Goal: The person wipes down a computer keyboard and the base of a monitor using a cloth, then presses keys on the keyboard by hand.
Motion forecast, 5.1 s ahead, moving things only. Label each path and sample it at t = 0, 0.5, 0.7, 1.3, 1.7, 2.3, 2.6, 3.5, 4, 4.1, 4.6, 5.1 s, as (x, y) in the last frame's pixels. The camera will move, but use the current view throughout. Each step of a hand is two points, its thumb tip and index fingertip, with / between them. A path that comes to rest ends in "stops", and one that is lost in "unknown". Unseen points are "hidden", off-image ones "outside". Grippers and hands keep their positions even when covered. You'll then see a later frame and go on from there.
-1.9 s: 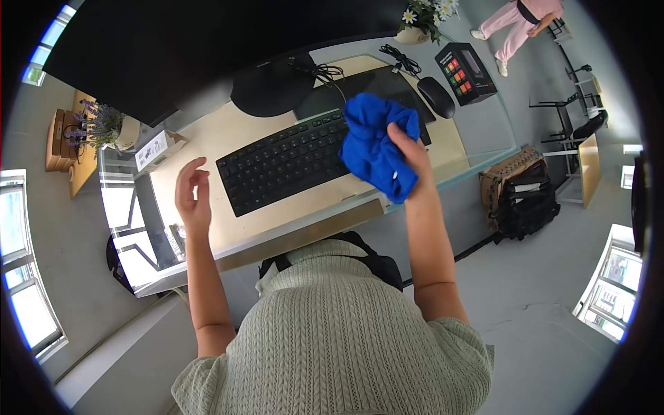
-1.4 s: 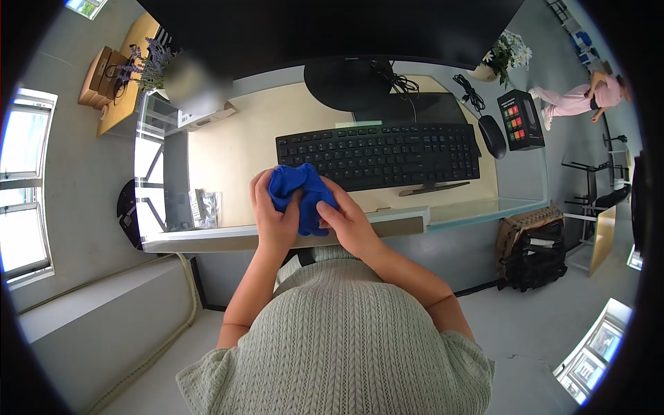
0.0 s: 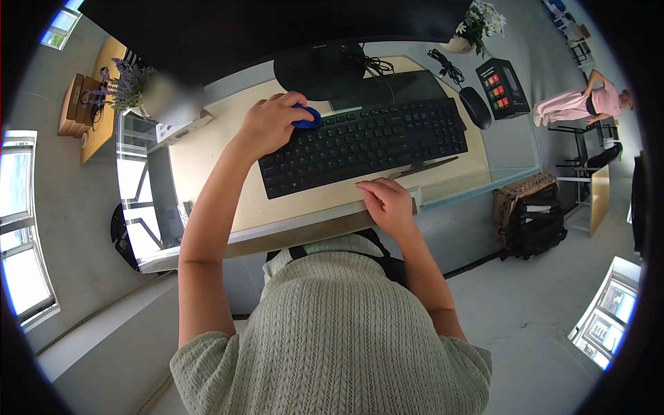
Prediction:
blue cleaning cloth: (302, 117) (262, 116) (259, 126) (266, 118) (273, 129) (257, 136) (254, 137) (202, 144) (243, 139) (245, 146) (240, 152) (366, 210)
left hand: (288, 121)/(308, 119) (254, 128)/(271, 117) (247, 133)/(262, 127) (277, 131)/(294, 130) (258, 135)/(277, 129) (250, 139)/(271, 135) (248, 139)/(267, 135) (216, 143)/(231, 131) (235, 154)/(251, 135) (236, 168)/(251, 148) (236, 169)/(244, 147) (366, 226)/(360, 185)
right hand: (367, 191)/(360, 185) (366, 189)/(360, 184) (367, 189)/(361, 184) (367, 188)/(360, 183) (365, 188)/(359, 182) (365, 189)/(360, 183) (364, 187)/(359, 182) (364, 188)/(359, 182) (364, 186)/(358, 182) (363, 186)/(358, 182) (364, 188)/(359, 184) (369, 224)/(366, 173)

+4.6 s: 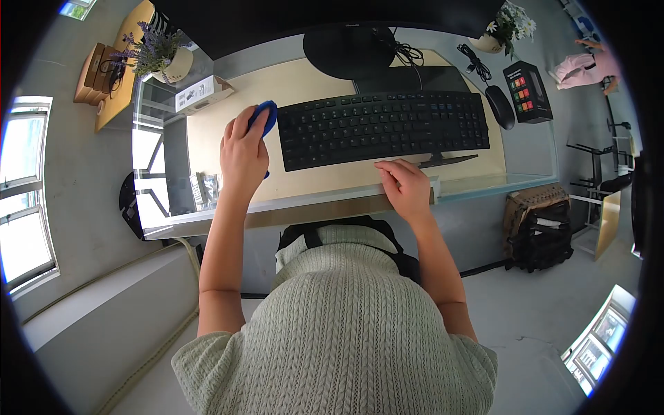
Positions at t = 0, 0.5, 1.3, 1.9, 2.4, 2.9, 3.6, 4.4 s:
blue cleaning cloth: (262, 120) (386, 190) (338, 125) (338, 109) (290, 109) (302, 103) (323, 98) (415, 100)
left hand: (256, 137)/(266, 115) (384, 207)/(383, 164) (266, 118)/(265, 105) (250, 117)/(256, 104) (269, 108)/(277, 98) stops
right hand: (385, 170)/(380, 166) (388, 205)/(389, 153) (327, 106)/(322, 91) (329, 107)/(325, 84) (290, 116)/(283, 103) (292, 107)/(291, 94) (296, 115)/(295, 113) (393, 108)/(384, 102)

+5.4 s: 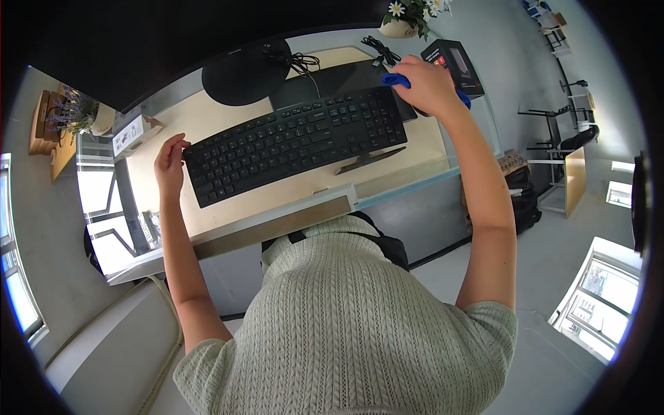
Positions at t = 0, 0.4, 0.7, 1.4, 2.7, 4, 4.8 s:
blue cleaning cloth: (415, 87) (318, 92) (345, 86) (348, 88) (299, 102) (400, 90) (432, 151)
right hand: (400, 88)/(395, 80) (297, 106)/(282, 105) (332, 96)/(314, 102) (336, 95)/(315, 102) (283, 111)/(264, 115) (387, 90)/(366, 90) (425, 140)/(409, 132)

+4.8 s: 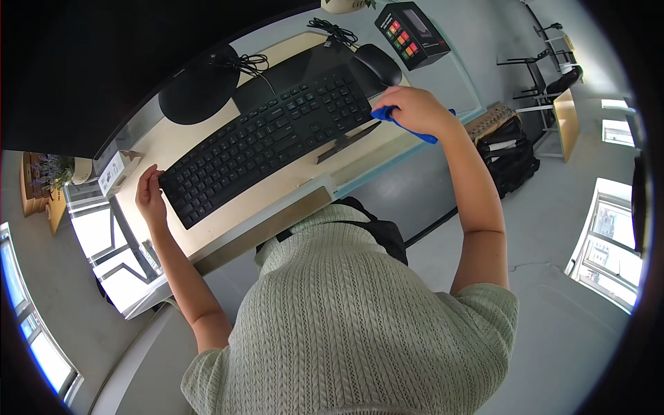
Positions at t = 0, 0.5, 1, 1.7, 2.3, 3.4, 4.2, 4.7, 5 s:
blue cleaning cloth: (405, 121) (411, 122) (381, 97) (401, 107) (370, 120) (336, 136) (345, 139) (334, 187) (350, 187)
right hand: (395, 111)/(376, 106) (401, 122)/(379, 119) (369, 89)/(350, 85) (384, 101)/(367, 97) (354, 118)/(332, 112) (319, 126)/(303, 127) (326, 153)/(312, 153) (326, 186)/(312, 178) (332, 166)/(322, 153)

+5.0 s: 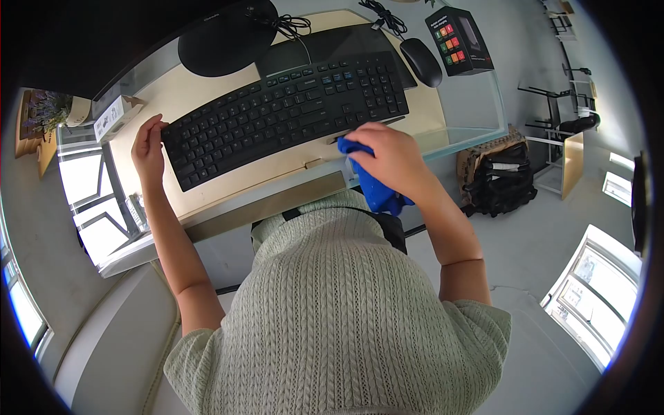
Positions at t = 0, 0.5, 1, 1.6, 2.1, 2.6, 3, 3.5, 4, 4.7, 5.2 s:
blue cleaning cloth: (371, 178) (388, 144) (428, 143) (391, 143) (403, 140) (390, 116) (365, 128) (330, 114) (305, 116) (300, 142) (284, 134)
right hand: (357, 153)/(349, 137) (382, 118)/(382, 105) (423, 120)/(423, 107) (384, 122)/(381, 106) (399, 119)/(397, 104) (367, 109)/(359, 95) (352, 109)/(346, 96) (327, 117)/(318, 106) (312, 121)/(297, 109) (300, 145)/(280, 135) (269, 137)/(250, 128)

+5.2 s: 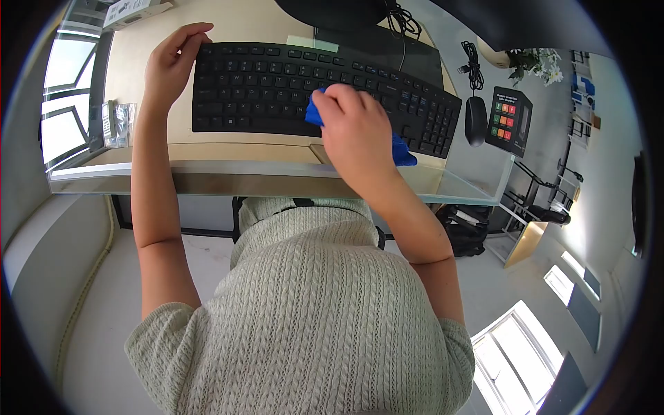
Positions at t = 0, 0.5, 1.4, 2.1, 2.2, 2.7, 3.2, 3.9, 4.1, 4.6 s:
blue cleaning cloth: (348, 127) (305, 102) (453, 147) (425, 148) (421, 162) (440, 136) (459, 150) (444, 195) (444, 164) (433, 202)
right hand: (328, 119)/(315, 100) (310, 79)/(296, 70) (461, 117)/(456, 104) (429, 127)/(429, 112) (425, 139)/(426, 123) (449, 114)/(444, 98) (465, 127)/(460, 113) (448, 170)/(447, 158) (458, 138)/(460, 126) (439, 174)/(438, 161)

